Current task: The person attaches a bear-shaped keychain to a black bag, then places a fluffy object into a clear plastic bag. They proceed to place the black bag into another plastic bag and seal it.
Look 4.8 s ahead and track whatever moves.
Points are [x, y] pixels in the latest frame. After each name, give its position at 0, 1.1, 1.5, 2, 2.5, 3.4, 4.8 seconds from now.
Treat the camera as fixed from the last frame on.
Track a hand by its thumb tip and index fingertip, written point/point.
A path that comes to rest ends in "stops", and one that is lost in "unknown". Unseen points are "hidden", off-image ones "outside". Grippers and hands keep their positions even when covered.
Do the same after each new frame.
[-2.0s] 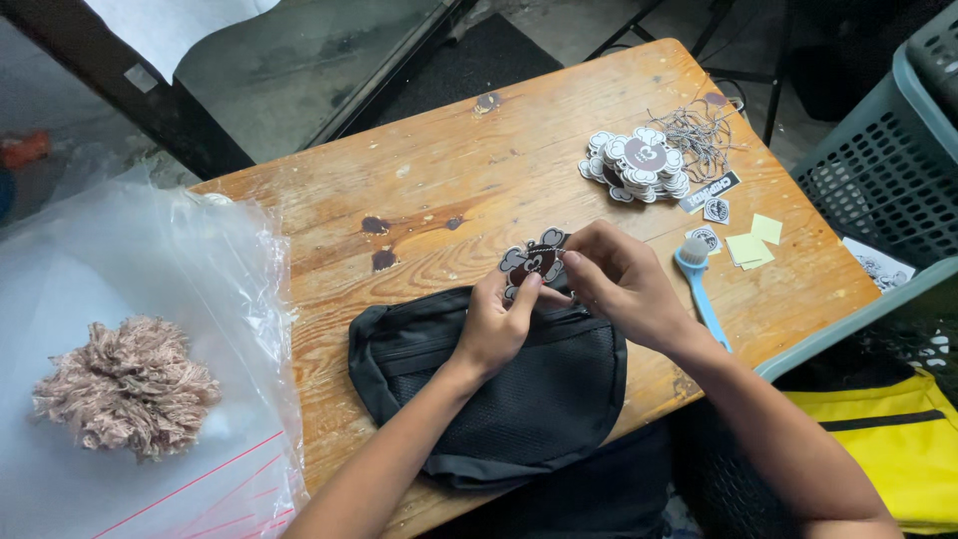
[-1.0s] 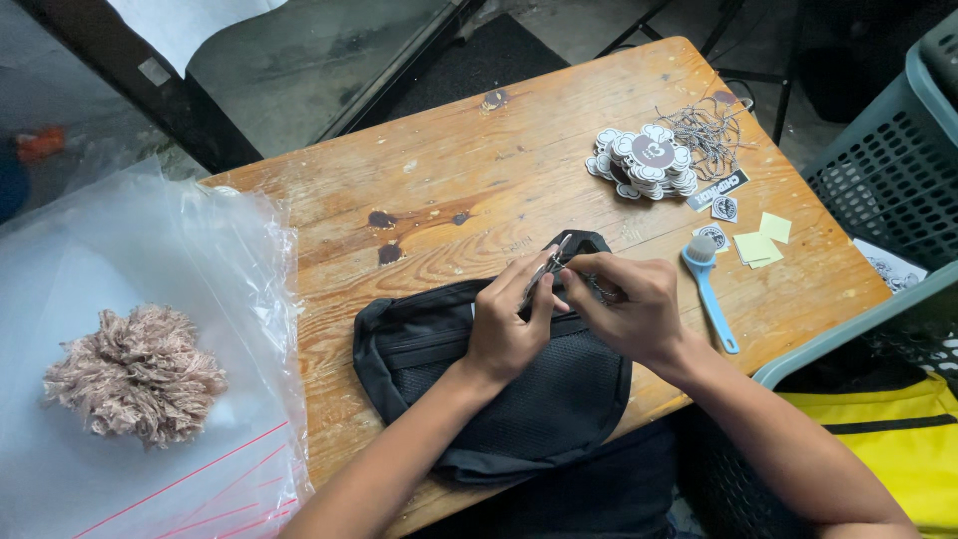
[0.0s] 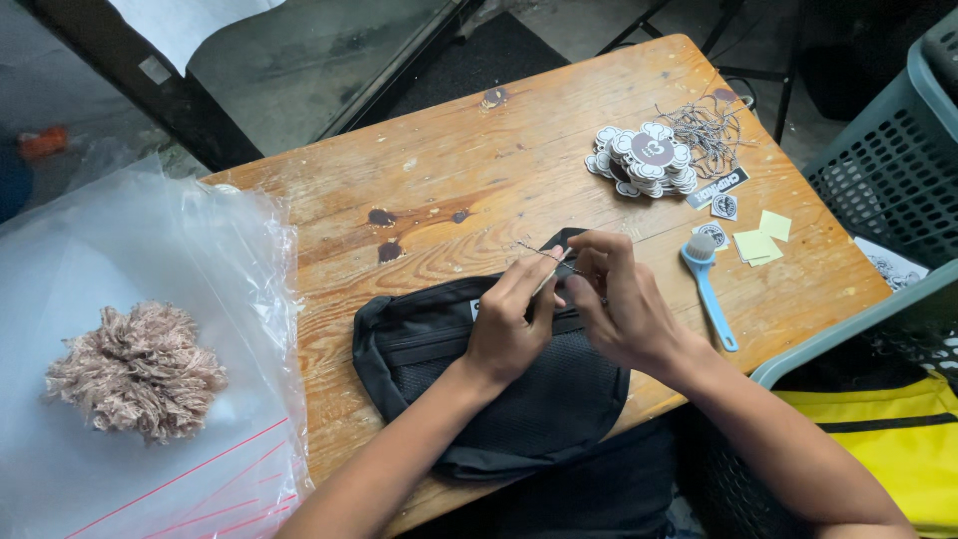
brown and white bear-shaped tag: [545, 275] [618, 302] [630, 300] [610, 299] [598, 312] [617, 306] [614, 309]
thin gray tag string: [548, 255] [620, 223] [622, 210] [609, 220] [596, 251] [588, 241] [585, 241]
left hand: [552, 287]/[568, 255] [602, 338]/[619, 313] [585, 288]/[604, 269] [589, 251]/[585, 253] [567, 233]/[563, 236] [563, 228]/[563, 236] [576, 239]/[575, 241]
right hand: [577, 281]/[578, 250] [638, 232]/[630, 240] [640, 232]/[628, 230] [622, 239]/[610, 239] [604, 268]/[600, 272] [601, 249]/[602, 251] [595, 258]/[594, 242]

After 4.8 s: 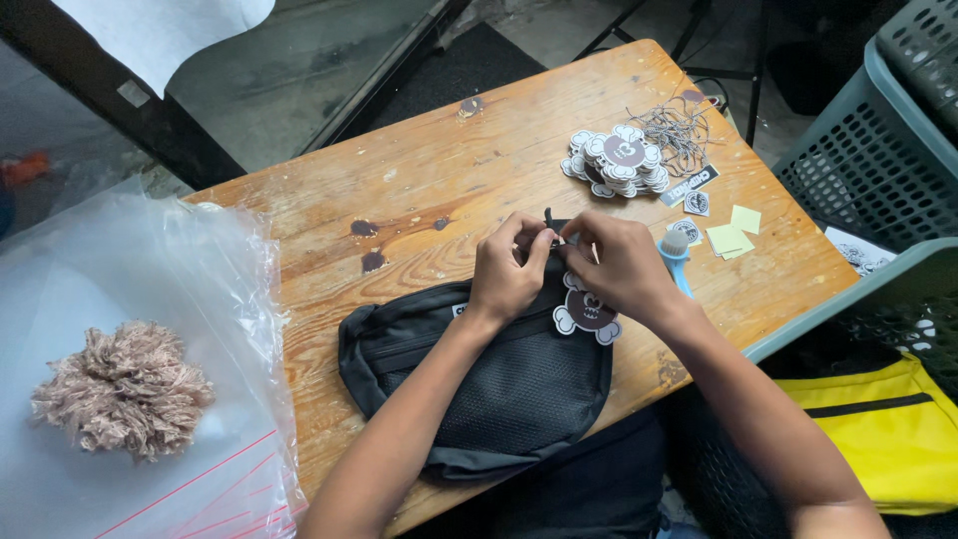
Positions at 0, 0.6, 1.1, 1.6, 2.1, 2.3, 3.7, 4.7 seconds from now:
brown and white bear-shaped tag: [590, 307] [591, 306] [594, 307] [585, 276] stops
left hand: [549, 241]/[548, 243] [542, 255]/[554, 236] [551, 260]/[550, 255] [554, 275]/[551, 273] [541, 248]/[545, 249] [540, 250]/[543, 250] [549, 254]/[553, 250] [561, 255]/[537, 246]

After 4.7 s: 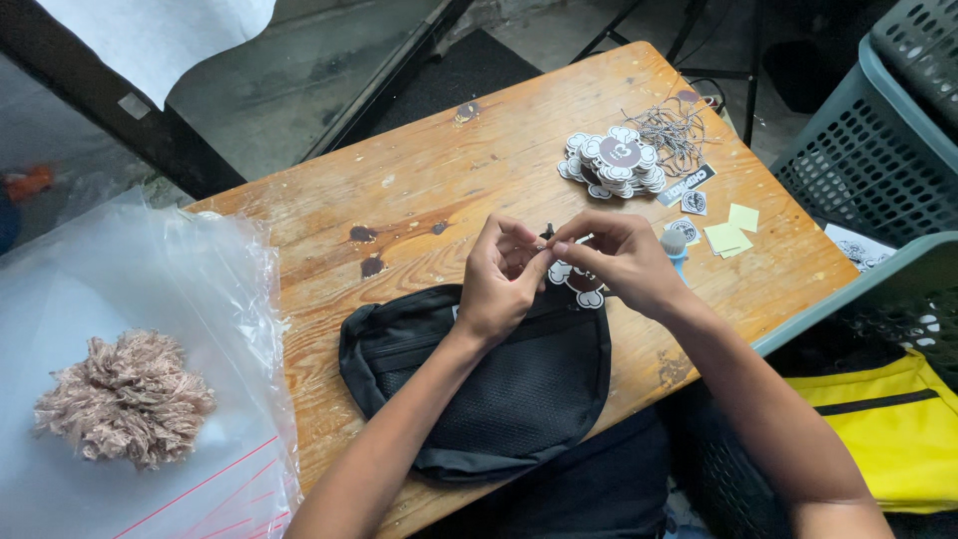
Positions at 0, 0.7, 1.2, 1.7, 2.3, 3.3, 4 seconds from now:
left hand: [559, 258]/[536, 249] [538, 252]/[546, 244] [547, 257]/[553, 254] [547, 259]/[553, 265] [561, 259]/[565, 250] [550, 266]/[555, 269] [553, 262]/[555, 267]
right hand: [556, 262]/[550, 252] [559, 255]/[557, 255] [558, 253]/[560, 258] [562, 264]/[567, 268] [565, 250]/[568, 267] [565, 267]/[561, 279] [566, 259]/[561, 254]

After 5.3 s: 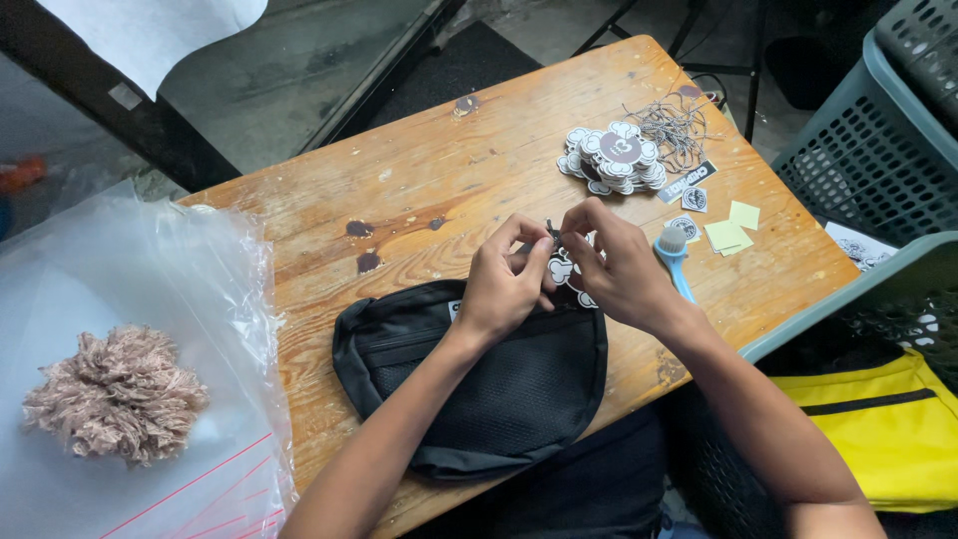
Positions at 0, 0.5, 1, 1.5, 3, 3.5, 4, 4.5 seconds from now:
brown and white bear-shaped tag: [575, 274] [573, 270] [580, 273] [559, 283] [857, 322] [849, 294] hidden hidden
black zippered bag: [473, 367] [473, 367] [473, 367] [464, 392] [769, 311] [743, 276] [484, 487] [484, 487]
left hand: [548, 249]/[554, 251] [540, 250]/[544, 252] [498, 277]/[480, 259] [378, 372]/[306, 361] [654, 270]/[651, 230] [423, 526]/[435, 467] outside [156, 524]/[150, 512]
right hand: [573, 244]/[566, 241] [580, 261]/[572, 257] [572, 285]/[581, 237] [546, 314]/[583, 291] [893, 334]/[872, 341] [796, 266]/[791, 295] [358, 429]/[374, 379] [188, 434]/[121, 413]

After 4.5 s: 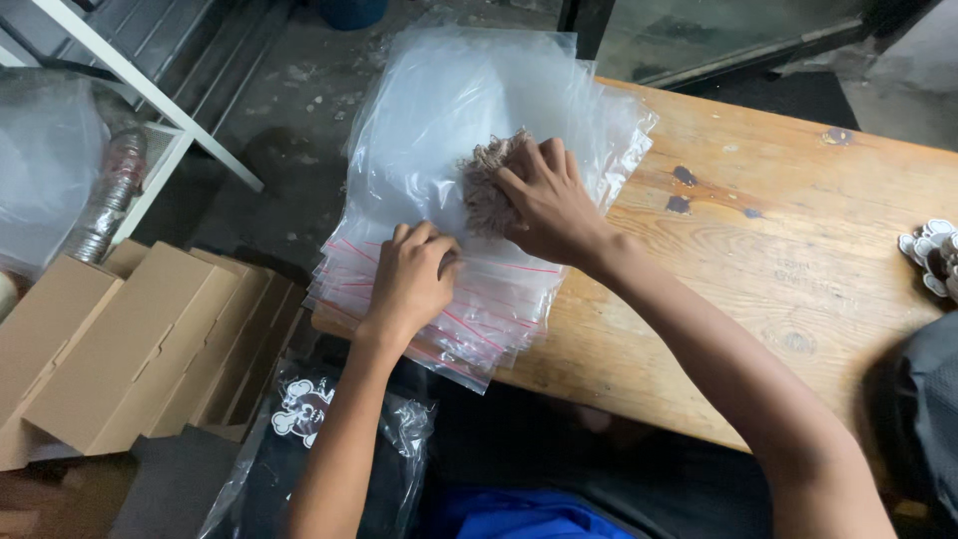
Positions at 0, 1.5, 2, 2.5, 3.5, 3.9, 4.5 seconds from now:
fluffy beige duster: [497, 186] outside outside outside [873, 209] [792, 212] [623, 365]
clear plastic zip bag: [457, 165] [835, 260] [899, 156] [915, 246] [714, 292] [723, 292] [725, 287]
left hand: [458, 275]/[458, 265] outside outside outside [741, 346]/[751, 308] [674, 418]/[688, 377] [636, 431]/[632, 411]
right hand: [517, 234]/[500, 190] outside unknown

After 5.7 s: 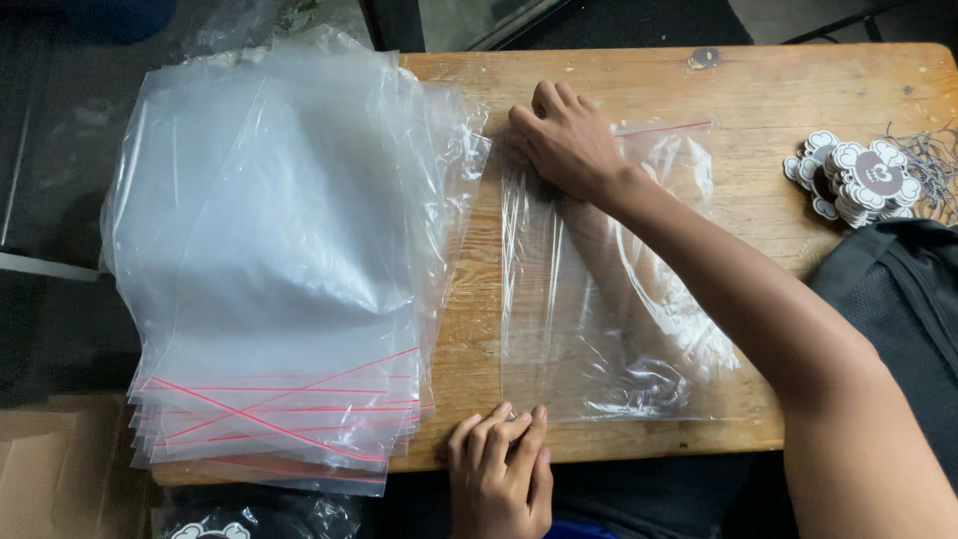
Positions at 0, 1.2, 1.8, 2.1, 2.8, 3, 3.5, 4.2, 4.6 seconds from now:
fluffy beige duster: [524, 147] [544, 393] [556, 383] [572, 295] [647, 92] [669, 77] [649, 312] [618, 334] [674, 207]
left hand: [546, 459]/[547, 420] [555, 472]/[544, 451] [608, 471]/[593, 455] [607, 467]/[599, 426] [608, 465]/[597, 424] [611, 466]/[600, 424] [615, 471]/[598, 437] [640, 466]/[629, 433] [638, 461]/[628, 429]
right hand: [510, 139]/[527, 129] [551, 428]/[549, 392] [570, 406]/[583, 397] [579, 322]/[584, 303] [648, 109]/[659, 97] [690, 95]/[690, 86] [649, 321]/[678, 309] [621, 358]/[632, 342] [662, 234]/[680, 210]

